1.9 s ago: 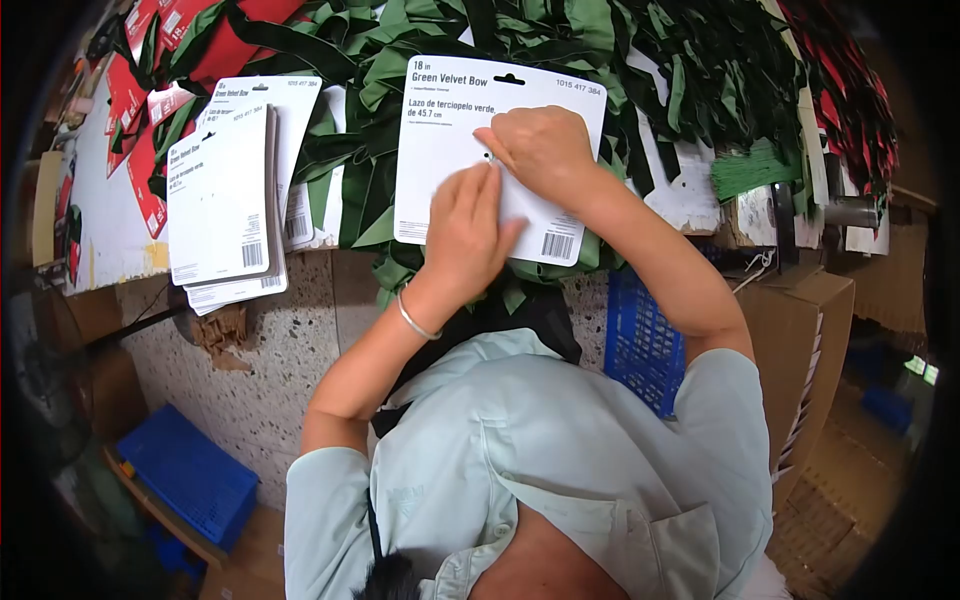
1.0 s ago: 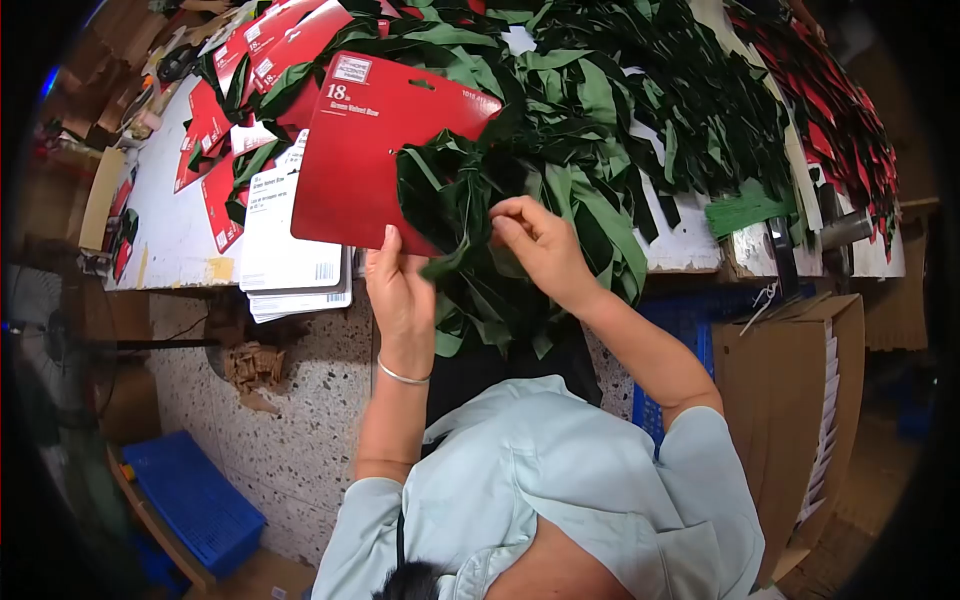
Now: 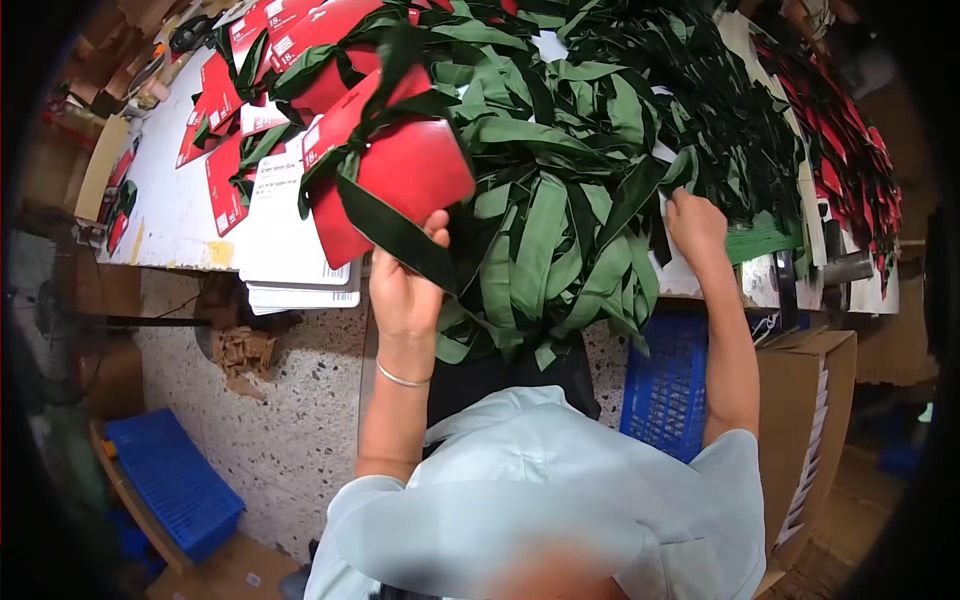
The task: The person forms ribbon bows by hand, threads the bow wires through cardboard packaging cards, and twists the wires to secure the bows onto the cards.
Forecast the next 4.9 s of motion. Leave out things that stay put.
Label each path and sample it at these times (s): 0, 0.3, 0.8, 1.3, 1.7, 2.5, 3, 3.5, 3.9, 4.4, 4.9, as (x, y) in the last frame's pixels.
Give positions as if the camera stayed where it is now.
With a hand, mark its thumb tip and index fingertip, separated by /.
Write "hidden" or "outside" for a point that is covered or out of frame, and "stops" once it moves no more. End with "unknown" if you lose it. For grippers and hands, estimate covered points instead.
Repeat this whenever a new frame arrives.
red packaging card with green velvet bow: (384, 162) (437, 161) (579, 178) (565, 191) (542, 231) (558, 237) (536, 236) (540, 236) stops
left hand: (387, 230)/(403, 217) (448, 256)/(472, 259) (420, 358)/(459, 361) (507, 256)/(483, 232) (518, 265)/(511, 231) (523, 232)/(524, 218) (514, 226)/(519, 221) (514, 225)/(516, 218) (527, 243)/(536, 226) (527, 257)/(536, 238) (511, 250)/(511, 239)
right hand: (672, 205)/(677, 207) (590, 174)/(587, 138) (672, 205)/(673, 172) (594, 276)/(602, 248) (597, 215)/(580, 196) (621, 345)/(616, 312) (554, 374)/(564, 354) (555, 281)/(544, 287) (544, 309)/(529, 317) (558, 254)/(555, 237) (519, 298)/(537, 294)

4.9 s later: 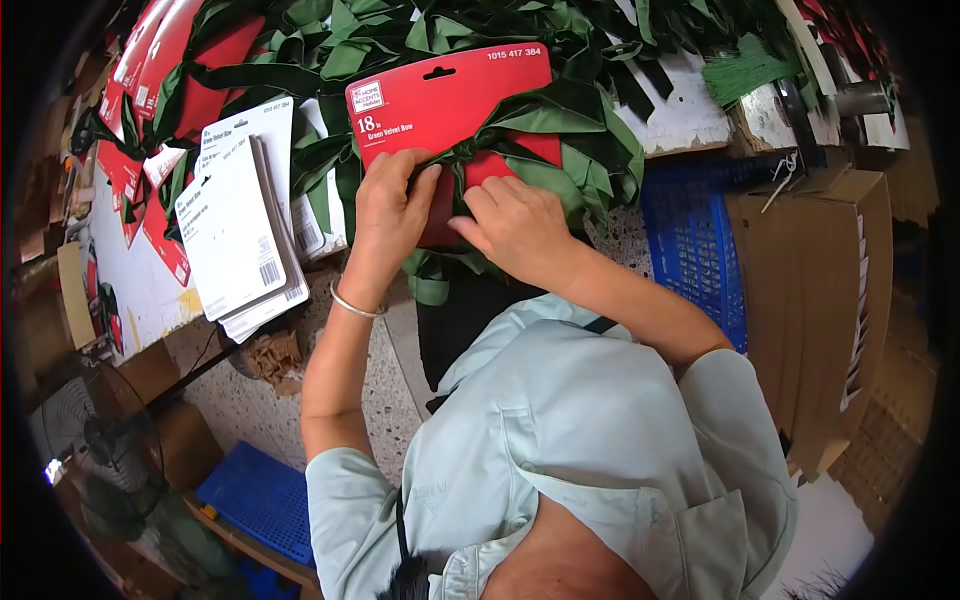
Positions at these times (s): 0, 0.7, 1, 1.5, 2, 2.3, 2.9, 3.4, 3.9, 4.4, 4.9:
red packaging card with green velvet bow: (454, 145) (456, 141) (456, 137) (454, 137) (458, 141) (449, 136) (341, 44) (146, 67) (160, 56) stops
left hand: (431, 171)/(426, 158) (450, 167)/(479, 174) (456, 167)/(478, 166) (467, 179)/(476, 174) (446, 172)/(438, 174) (427, 193)/(412, 174) (352, 166)/(349, 146) (171, 91)/(181, 97) (150, 114)/(120, 136) (219, 46)/(189, 39) (376, 70)/(363, 39)
right hand: (464, 222)/(483, 211) (493, 194)/(479, 207) (492, 200)/(487, 216) (511, 195)/(502, 201) (484, 192)/(487, 182) (462, 151)/(461, 136) (364, 51)/(345, 17) (407, 38)/(397, 14) (446, 91)/(435, 65) (442, 85)/(430, 61) (553, 69)/(552, 57)

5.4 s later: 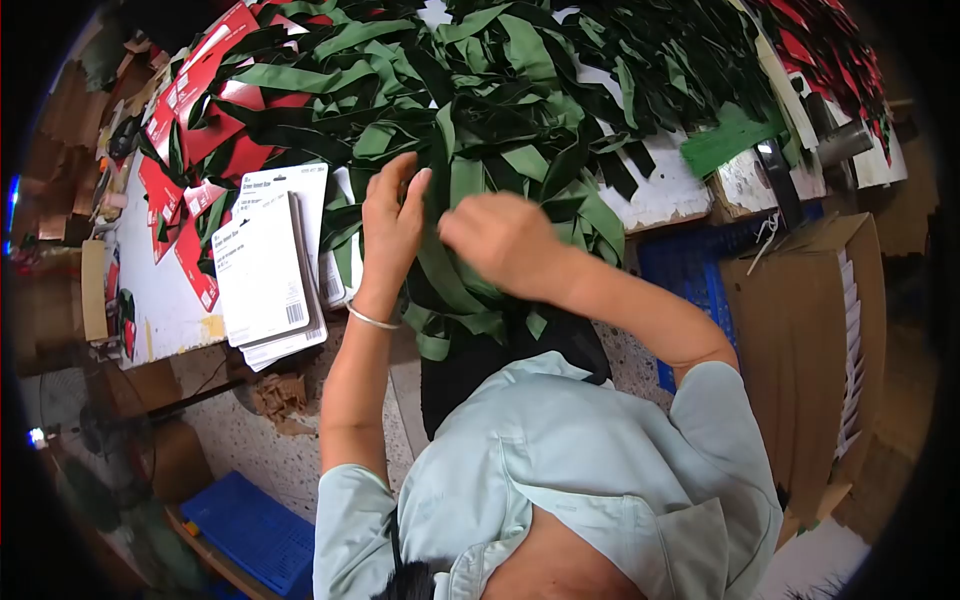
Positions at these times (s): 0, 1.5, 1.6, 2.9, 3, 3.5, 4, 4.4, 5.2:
green velvet bow: (435, 202) (453, 330) (468, 353) (464, 209) (464, 210) (471, 211) (478, 214) (478, 216) (491, 217)
left hand: (425, 175)/(413, 158) (429, 313)/(472, 315) (448, 342)/(498, 344) (360, 213)/(361, 199) (339, 226)/(326, 209) (457, 215)/(461, 204) (460, 221)/(463, 207) (456, 218)/(460, 211) (475, 225)/(476, 212)
right hand: (460, 242)/(461, 235) (500, 346)/(476, 319) (496, 340)/(475, 313) (547, 187)/(546, 173) (545, 188)/(545, 173) (558, 194)/(557, 189) (566, 207)/(561, 196) (574, 189)/(579, 185) (508, 238)/(511, 220)

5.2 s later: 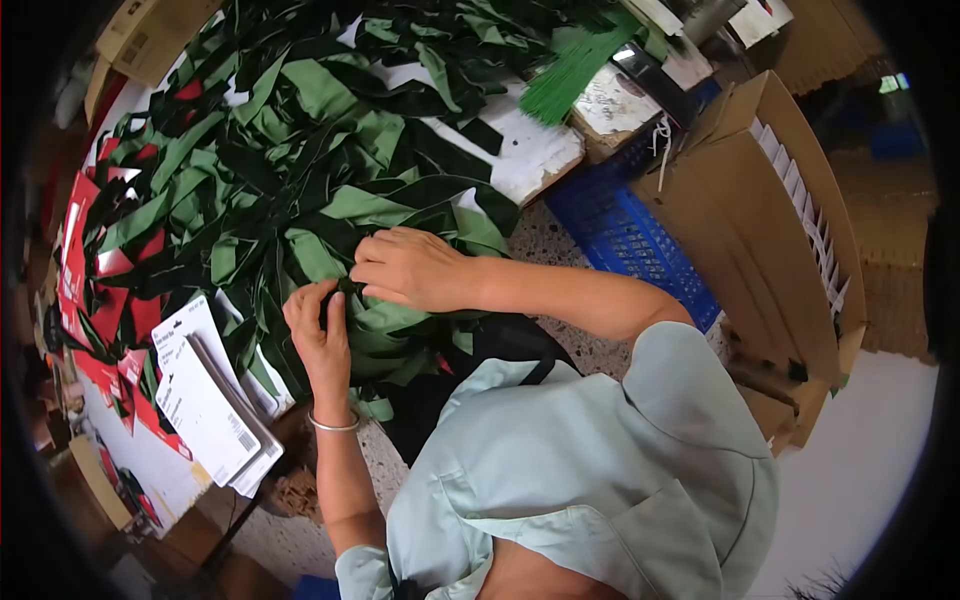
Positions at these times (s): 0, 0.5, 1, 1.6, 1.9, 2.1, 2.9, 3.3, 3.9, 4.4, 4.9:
thin green twist wire: hidden hidden (558, 133) (339, 287) (348, 278) (350, 276) (342, 287) stops
right hand: (373, 297)/(365, 281) (572, 133)/(567, 123) (577, 153)/(559, 139) (372, 287)/(341, 284) (378, 273)/(363, 271) (375, 272)/(365, 269) (361, 287)/(357, 281) (358, 280)/(353, 275) (360, 279)/(352, 274) (368, 273)/(359, 268) (359, 276)/(347, 274)

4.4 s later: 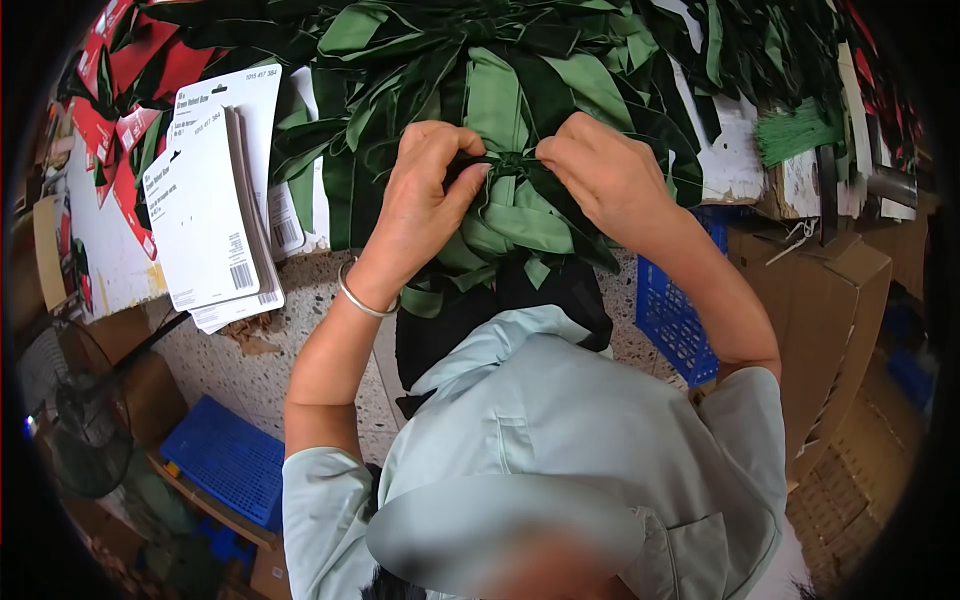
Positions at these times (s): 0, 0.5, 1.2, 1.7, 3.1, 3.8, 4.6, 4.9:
green velvet bow: (509, 162) (505, 163) (513, 167) (513, 164) (509, 181) (517, 189) (534, 183) (522, 192)
thin green twist wire: (510, 156) (504, 155) (494, 159) (511, 153) (508, 147) (527, 161) (509, 125) (487, 134)
left hand: (479, 172)/(474, 151) (482, 175)/(475, 152) (451, 167)/(447, 159) (465, 154)/(474, 133) (494, 151)/(493, 115) (467, 128)/(488, 126) (526, 164)/(537, 145) (528, 168)/(542, 144)
right hand: (555, 164)/(552, 153) (541, 161)/(535, 149) (546, 166)/(551, 158) (546, 165)/(552, 158) (532, 162)/(533, 156) (602, 166)/(570, 177) (522, 117)/(485, 104) (492, 138)/(474, 132)

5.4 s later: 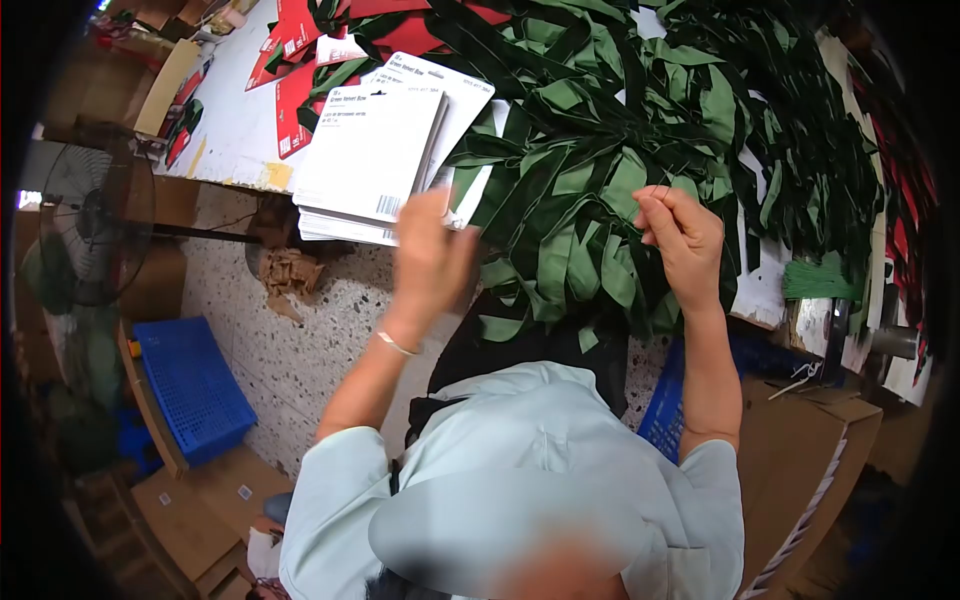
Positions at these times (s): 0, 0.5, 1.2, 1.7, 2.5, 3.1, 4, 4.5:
red and white packaging card: (367, 154) (366, 149) (471, 119) (475, 120) (626, 229) (623, 238) (624, 219) (625, 218)
green velvet bow: (618, 228) (619, 235) (602, 214) (596, 221) (665, 291) hidden hidden hidden
thin green twist wire: (634, 204) (638, 212) (557, 150) (535, 160) (602, 199) (606, 259) (626, 204) (616, 214)
left hand: (470, 228)/(456, 188) (383, 199)/(373, 203) (425, 175)/(414, 145) (427, 184)/(407, 153) (595, 288)/(621, 249) (605, 311)/(639, 292) (617, 219)/(618, 218) (610, 217)/(612, 220)
right hand: (646, 201)/(635, 194) (653, 216)/(638, 208) (594, 184)/(584, 184) (574, 188)/(571, 182) (655, 226)/(653, 205) (613, 239)/(619, 235) (627, 222)/(637, 229) (626, 240)/(628, 226)

